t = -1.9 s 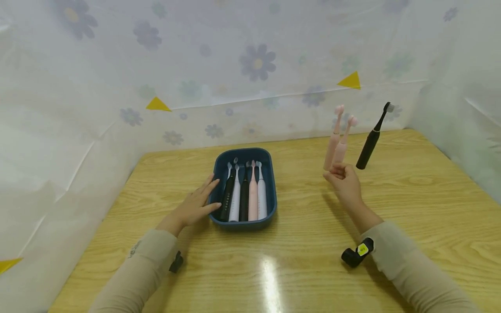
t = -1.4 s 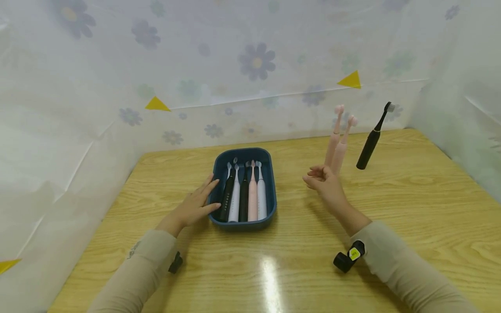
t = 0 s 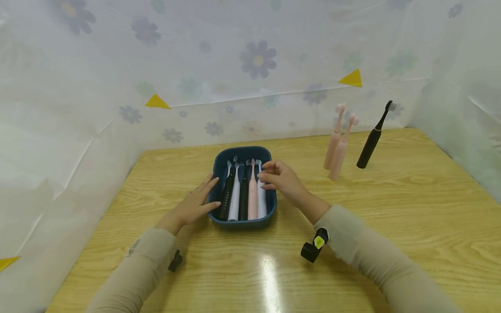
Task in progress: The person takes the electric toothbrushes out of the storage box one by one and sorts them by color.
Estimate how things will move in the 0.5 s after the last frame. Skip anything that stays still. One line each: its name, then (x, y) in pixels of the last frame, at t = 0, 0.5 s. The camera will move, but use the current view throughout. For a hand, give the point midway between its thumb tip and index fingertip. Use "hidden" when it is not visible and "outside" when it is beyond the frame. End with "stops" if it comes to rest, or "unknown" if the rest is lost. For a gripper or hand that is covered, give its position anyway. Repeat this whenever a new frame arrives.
right hand: (264, 171) (253, 171)

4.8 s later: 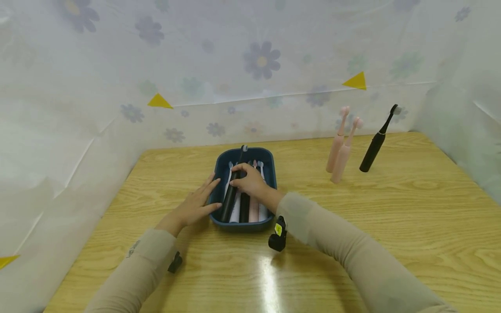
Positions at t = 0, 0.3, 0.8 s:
black electric toothbrush: (233, 187) (234, 185) (241, 180)
right hand: (233, 176) (235, 171) (240, 166)

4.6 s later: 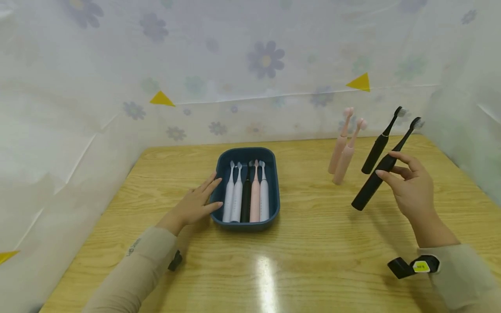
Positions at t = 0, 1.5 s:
black electric toothbrush: (382, 170) (399, 154)
right hand: (388, 165) (401, 148)

